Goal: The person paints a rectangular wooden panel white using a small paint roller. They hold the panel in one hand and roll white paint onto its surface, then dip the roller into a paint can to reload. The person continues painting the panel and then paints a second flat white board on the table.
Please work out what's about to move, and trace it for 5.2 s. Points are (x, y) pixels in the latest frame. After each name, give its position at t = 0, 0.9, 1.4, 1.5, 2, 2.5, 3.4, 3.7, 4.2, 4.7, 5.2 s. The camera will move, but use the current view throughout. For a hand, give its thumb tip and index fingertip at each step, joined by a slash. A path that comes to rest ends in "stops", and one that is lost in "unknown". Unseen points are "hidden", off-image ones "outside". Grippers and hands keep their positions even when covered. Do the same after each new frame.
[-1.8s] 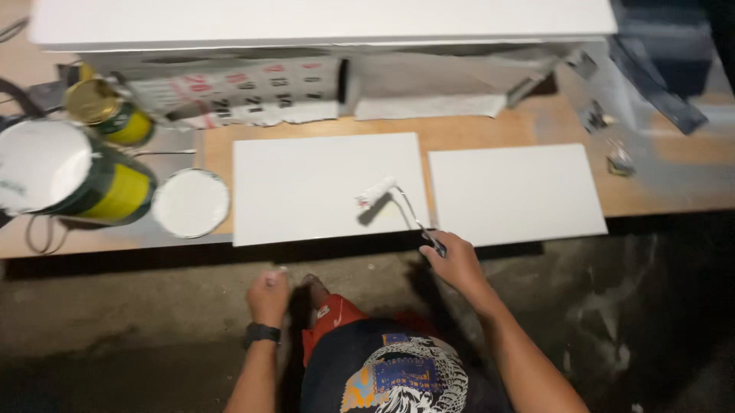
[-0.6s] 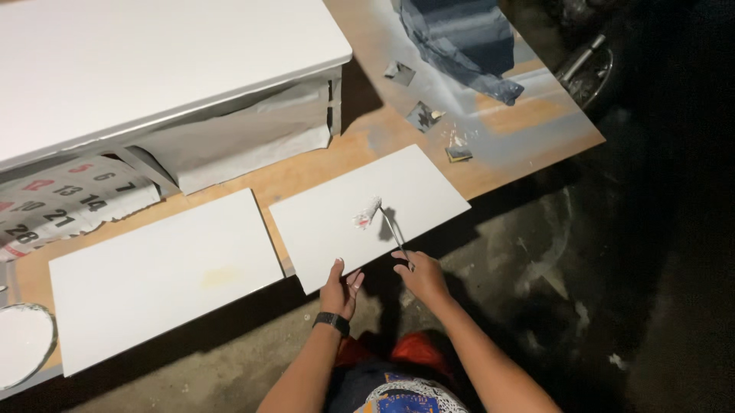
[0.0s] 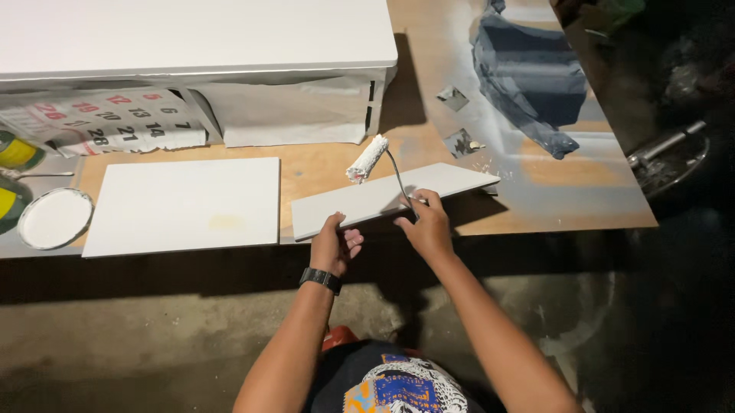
small paint roller: (388, 166) (330, 133) (226, 211) (231, 224) (257, 261) (248, 271) (266, 279) (121, 283) (174, 295) (81, 260) (66, 248)
white panel with gray taped back: (390, 198) (336, 211) (212, 289) (198, 307) (156, 333) (154, 339) (141, 354) (170, 357) (165, 370) (177, 349) (180, 346)
left hand: (345, 219)/(350, 233) (320, 252)/(315, 256) (201, 309)/(202, 293) (180, 325)/(191, 308) (122, 381)/(150, 356) (120, 388)/(146, 364) (107, 400)/(131, 380) (133, 389)/(152, 382) (124, 398)/(142, 396) (137, 379)/(150, 375) (135, 369)/(149, 372)
right hand: (399, 226)/(402, 204) (368, 205)/(369, 191) (280, 266)/(270, 252) (291, 270)/(285, 261) (331, 287)/(314, 278) (325, 290)/(301, 280) (340, 293)/(319, 286) (220, 295)/(194, 284) (258, 302)/(233, 293) (184, 278)/(158, 269) (172, 274)/(144, 264)

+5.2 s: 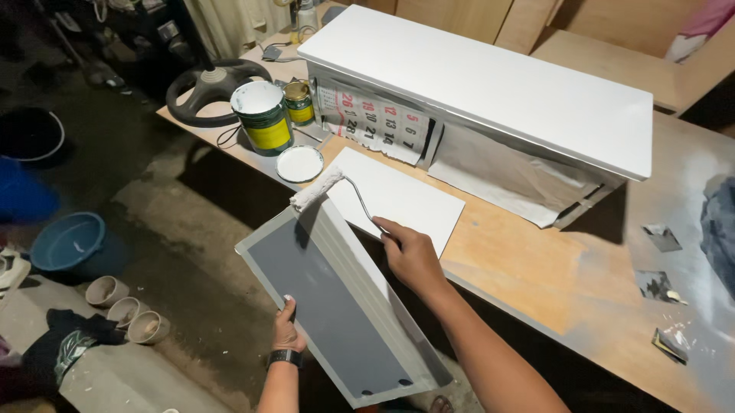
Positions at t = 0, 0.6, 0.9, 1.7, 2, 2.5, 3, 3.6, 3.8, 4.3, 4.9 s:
small paint roller: (346, 190) (422, 274) (395, 258) (450, 272) (444, 268) (401, 251) (322, 200) (293, 182) (298, 190) (387, 265) (461, 280)
white panel with gray taped back: (335, 301) (302, 272) (307, 273) (305, 269) (307, 269) (319, 269) (334, 287) (330, 306) (332, 302) (308, 271) (291, 271)
left hand: (293, 296)/(298, 305) (254, 293)/(271, 290) (261, 287)/(278, 287) (267, 284)/(281, 282) (268, 289)/(284, 287) (273, 286)/(289, 282) (289, 290)/(300, 287) (282, 292)/(296, 280) (281, 289)/(298, 279) (267, 284)/(283, 274) (259, 291)/(267, 300)
right hand: (389, 246)/(375, 228) (478, 318)/(461, 300) (447, 300)/(430, 283) (507, 316)/(491, 298) (503, 311)/(485, 293) (461, 290)/(444, 273) (378, 242)/(364, 227) (359, 227)/(342, 211) (364, 235)/(347, 220) (453, 303)/(434, 287) (529, 325)/(508, 310)

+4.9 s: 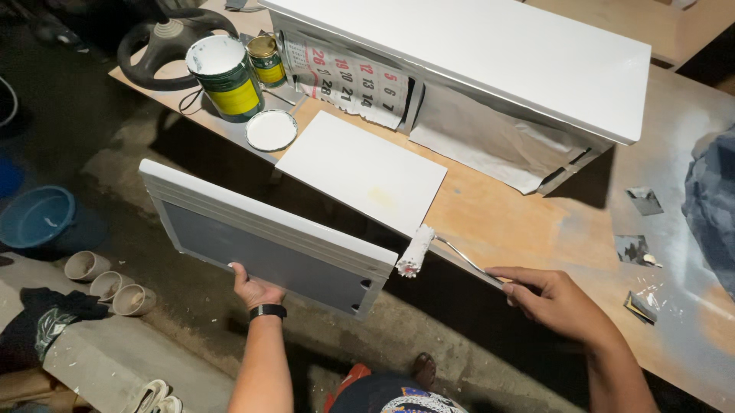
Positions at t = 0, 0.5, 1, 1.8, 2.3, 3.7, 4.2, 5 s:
small paint roller: (441, 249) (382, 236) (284, 151) (381, 232) (439, 235) (338, 166) (416, 237) (366, 199)
white panel with gray taped back: (269, 242) (292, 241) (318, 262) (288, 241) (284, 239) (304, 254) (283, 240) (295, 244)
left hand: (234, 265)/(246, 271) (243, 263)/(262, 253) (269, 264)/(279, 253) (244, 262)/(259, 255) (237, 265)/(253, 261) (261, 264)/(270, 268) (237, 263)/(252, 261) (255, 256)/(263, 256)
right hand: (507, 293)/(487, 279) (447, 267)/(429, 254) (351, 195)/(334, 180) (438, 261)/(423, 248) (498, 273)/(483, 259) (386, 212)/(377, 198) (464, 274)/(451, 261) (411, 239)/(402, 227)

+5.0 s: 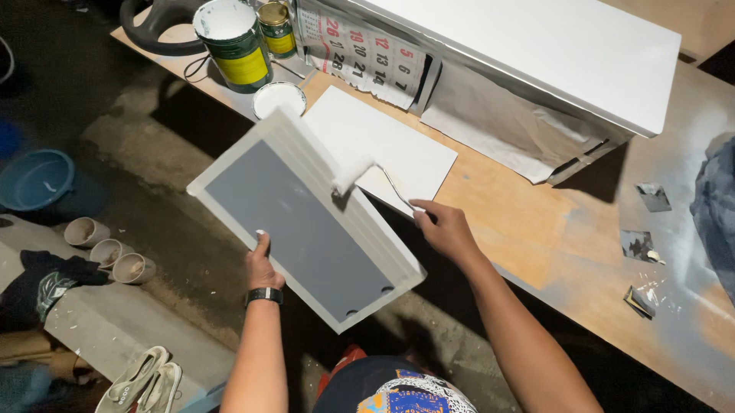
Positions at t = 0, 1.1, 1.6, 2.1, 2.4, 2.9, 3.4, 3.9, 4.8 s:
small paint roller: (377, 179) (353, 174) (434, 203) (368, 183) (450, 200) (412, 193) (437, 200) (478, 208) (375, 206)
white panel with gray taped back: (302, 220) (340, 256) (339, 251) (345, 251) (327, 250) (338, 253) (336, 254) (329, 256) (331, 260)
left hand: (262, 230)/(269, 231) (315, 265)/(293, 265) (309, 264)/(287, 265) (314, 267)/(290, 264) (290, 264)/(282, 256) (299, 267)/(285, 259) (298, 269)/(287, 258) (294, 266)/(289, 258) (304, 271)/(283, 271)
right hand: (420, 222)/(412, 209) (422, 193)/(409, 191) (493, 211)/(480, 208) (433, 196)/(421, 192) (505, 216)/(494, 214) (470, 209)/(458, 203) (496, 217)/(483, 210) (538, 225)/(525, 224) (437, 209)/(427, 208)

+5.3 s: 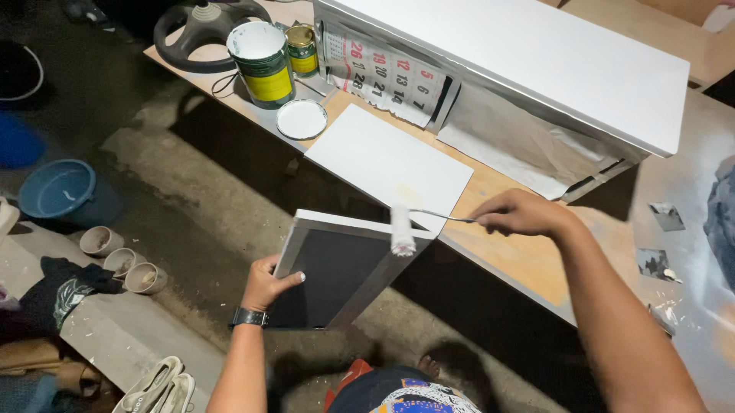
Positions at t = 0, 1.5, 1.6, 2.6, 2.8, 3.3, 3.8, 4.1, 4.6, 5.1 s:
small paint roller: (425, 221) (390, 169) (383, 165) (278, 20) (273, 46) (266, 45) (266, 50) (270, 38) (271, 44) (267, 32)
white panel with gray taped back: (340, 270) (178, 202) (188, 209) (201, 186) (194, 180) (185, 170) (181, 161) (184, 159) (186, 150) (184, 149)
left hand: (312, 281)/(296, 276) (186, 263)/(174, 250) (191, 265)/(180, 252) (188, 229)/(192, 222) (181, 220)/(191, 220) (163, 207)/(172, 204) (156, 194)/(165, 190) (161, 192)/(168, 189) (162, 184)/(165, 180) (175, 182)/(182, 184)
right hand: (483, 229)/(472, 228) (430, 213)/(425, 201) (422, 212)/(417, 200) (323, 51)/(315, 41) (306, 46)/(306, 52) (293, 45)/(296, 48) (294, 55)/(298, 56) (310, 35)/(316, 45) (312, 67)/(303, 68) (302, 66)/(297, 63)

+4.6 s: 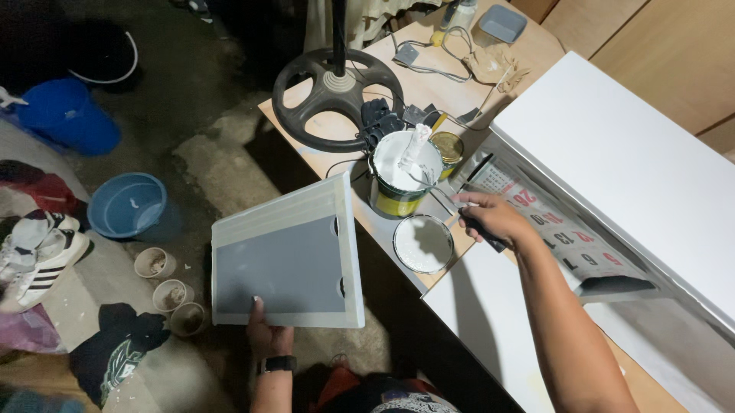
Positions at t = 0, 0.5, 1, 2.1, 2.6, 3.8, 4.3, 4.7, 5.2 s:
small paint roller: (423, 170) (427, 163) (452, 228) (432, 245) (444, 259) (440, 244) (444, 248) (444, 238) (442, 251)
white panel with gray taped back: (287, 257) (289, 263) (295, 267) (296, 282) (300, 284) (306, 284) (307, 286) (309, 290) (307, 294)
left hand: (256, 303)/(257, 290) (273, 310)/(277, 306) (261, 315)/(273, 303) (263, 323)/(268, 312) (266, 324)/(272, 312) (271, 320)/(277, 313) (271, 320)/(281, 311) (274, 319)/(277, 315) (275, 323)/(278, 320)
right hand: (468, 215)/(453, 206) (462, 218)/(450, 205) (493, 294)/(478, 274) (465, 288)/(458, 274) (481, 313)/(473, 297) (470, 285)/(463, 278) (490, 282)/(481, 277) (487, 279)/(480, 270) (473, 309)/(472, 292)

